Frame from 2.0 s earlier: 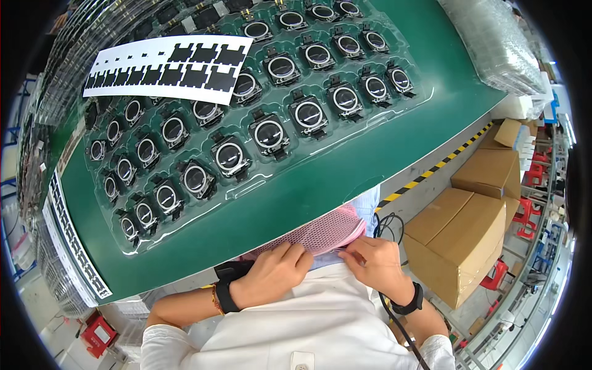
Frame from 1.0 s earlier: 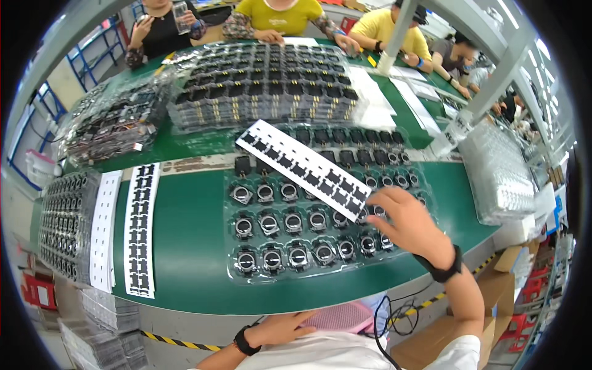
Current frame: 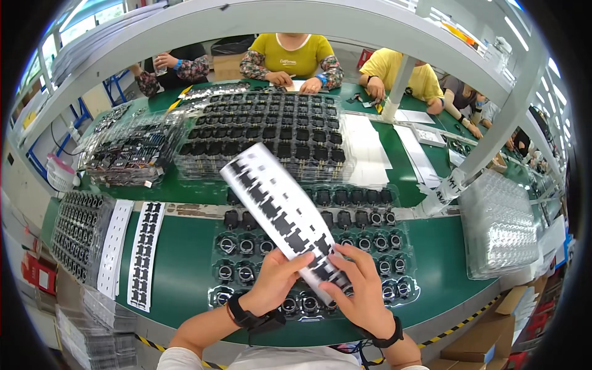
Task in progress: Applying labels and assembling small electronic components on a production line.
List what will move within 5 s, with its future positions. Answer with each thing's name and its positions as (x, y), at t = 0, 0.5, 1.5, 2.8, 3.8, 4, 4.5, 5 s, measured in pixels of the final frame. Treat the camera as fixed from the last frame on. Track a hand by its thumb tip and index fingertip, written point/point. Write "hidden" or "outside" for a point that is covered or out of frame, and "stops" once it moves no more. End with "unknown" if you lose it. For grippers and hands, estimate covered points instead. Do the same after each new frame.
white sheet of black labels: (282, 217) (305, 226) (303, 233) (316, 239) (302, 245) (304, 254) (309, 250) (309, 250)
black adhesive label: hidden (339, 243) (342, 238) (362, 254) (397, 220) (402, 214) (410, 215) (399, 205)
left hand: (309, 254)/(313, 241) (328, 246)/(329, 238) (324, 245)/(325, 239) (343, 251)/(342, 238) (323, 255)/(319, 238) (307, 286)/(307, 265) (372, 289)/(377, 279) (470, 277)/(479, 266)
right hand: (328, 282)/(337, 259) (338, 251)/(347, 240) (345, 243)/(344, 238) (354, 250)/(355, 244) (382, 229)/(382, 228) (403, 220)/(401, 216) (413, 219)/(412, 212) (401, 209)/(400, 205)

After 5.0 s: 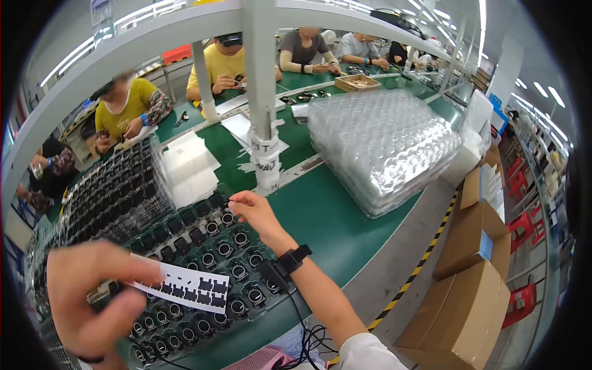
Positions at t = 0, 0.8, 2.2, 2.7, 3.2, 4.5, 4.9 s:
black adhesive label: (228, 203) (226, 211) (220, 226) (221, 229) (220, 231) hidden hidden
left hand: (145, 285)/(151, 268) (208, 238)/(214, 228) (227, 243)/(222, 218) (226, 244)/(223, 219) (228, 244)/(223, 218) (216, 224)/(207, 222) (219, 216)/(219, 211)
right hand: (230, 205)/(230, 202) (231, 209)/(230, 208) (227, 230)/(229, 227) (226, 231)/(228, 227) (228, 232)/(227, 227) (239, 215)/(238, 212) (244, 215)/(238, 204)

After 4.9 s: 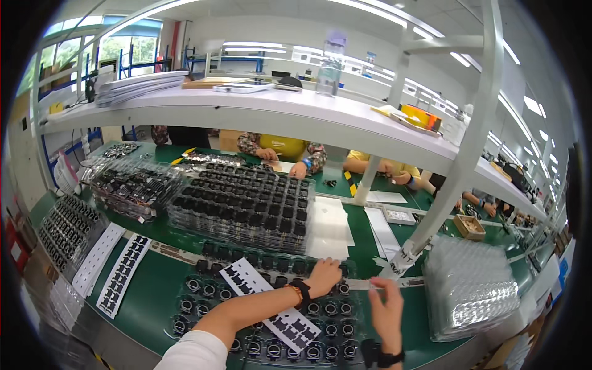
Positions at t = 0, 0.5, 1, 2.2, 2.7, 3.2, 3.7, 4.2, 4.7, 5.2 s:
smartphone: hidden hidden hidden hidden hidden (463, 187) (467, 303) outside hidden hidden
left hand: (330, 277)/(333, 274) (334, 289)/(338, 282) (336, 305)/(345, 288) outside/(333, 368) outside outside outside outside outside outside
right hand: (374, 292)/(374, 283) (416, 142)/(415, 130) (411, 120)/(416, 128) (411, 126)/(427, 127) (418, 136)/(433, 130) (437, 214)/(485, 190) (433, 318)/(491, 312) outside unknown

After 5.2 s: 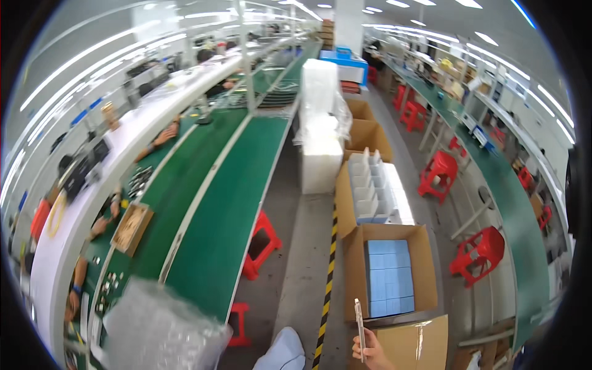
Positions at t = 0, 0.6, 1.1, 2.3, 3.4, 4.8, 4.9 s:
smartphone: (360, 330) (420, 261) (378, 168) (256, 96) hidden hidden hidden
left hand: outside (299, 248)/(292, 250) (305, 177)/(301, 181) (221, 154)/(216, 156) (250, 138)/(244, 139) unknown
right hand: (361, 348)/(362, 329) (418, 270)/(415, 266) (384, 169)/(379, 170) (255, 100)/(264, 97) (251, 121)/(243, 123) unknown

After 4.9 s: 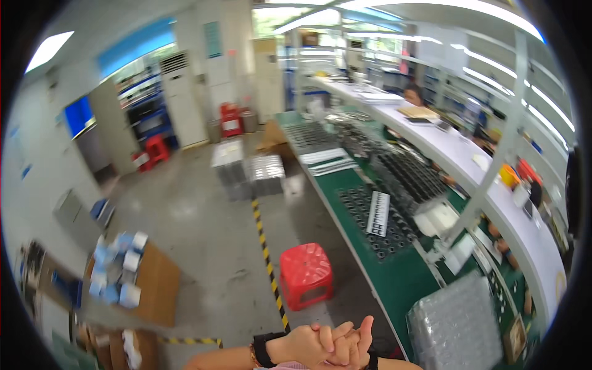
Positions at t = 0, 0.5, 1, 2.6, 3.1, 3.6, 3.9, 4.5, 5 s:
left hand: (345, 360)/(353, 334) (308, 263)/(309, 266) (298, 211)/(303, 216) unknown
right hand: (339, 330)/(342, 343) (329, 259)/(326, 266) (308, 271)/(318, 277) (352, 152)/(341, 150) (374, 194)/(359, 188) (356, 243)/(355, 243) (343, 277)/(347, 278) (326, 256)/(331, 255) (326, 275)/(327, 277)

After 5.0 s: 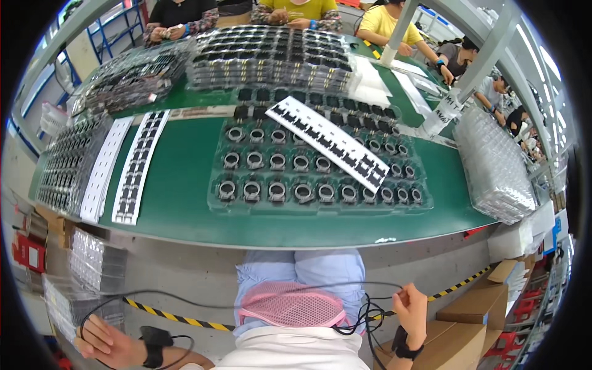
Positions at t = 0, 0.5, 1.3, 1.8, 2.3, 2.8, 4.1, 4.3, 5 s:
white sheet of black labels: (328, 142) (328, 142) (348, 98) (377, 110) (383, 127) (382, 126) (402, 143) stops
black watch case: hidden (399, 132) (399, 132) (399, 132) (399, 132) (399, 132) (399, 132) (387, 141) (408, 127)
black adhesive label: hidden hidden hidden hidden (402, 148) (400, 144) (409, 135) (408, 137) (414, 132)
left hand: (90, 349)/(94, 351) (124, 271)/(128, 255) (366, 155)/(364, 153) (400, 139)/(391, 130) (397, 145)/(390, 135) (394, 146)/(389, 140) (411, 115)/(403, 112) (392, 133)/(385, 125) (407, 135)/(408, 122)
right hand: (392, 300)/(398, 298) (401, 236)/(408, 225) (396, 160)/(398, 151) (409, 142)/(416, 134) (402, 152)/(405, 148) (405, 147)/(403, 147) (416, 137)/(412, 132) (414, 137)/(411, 134) (418, 135)/(419, 134)

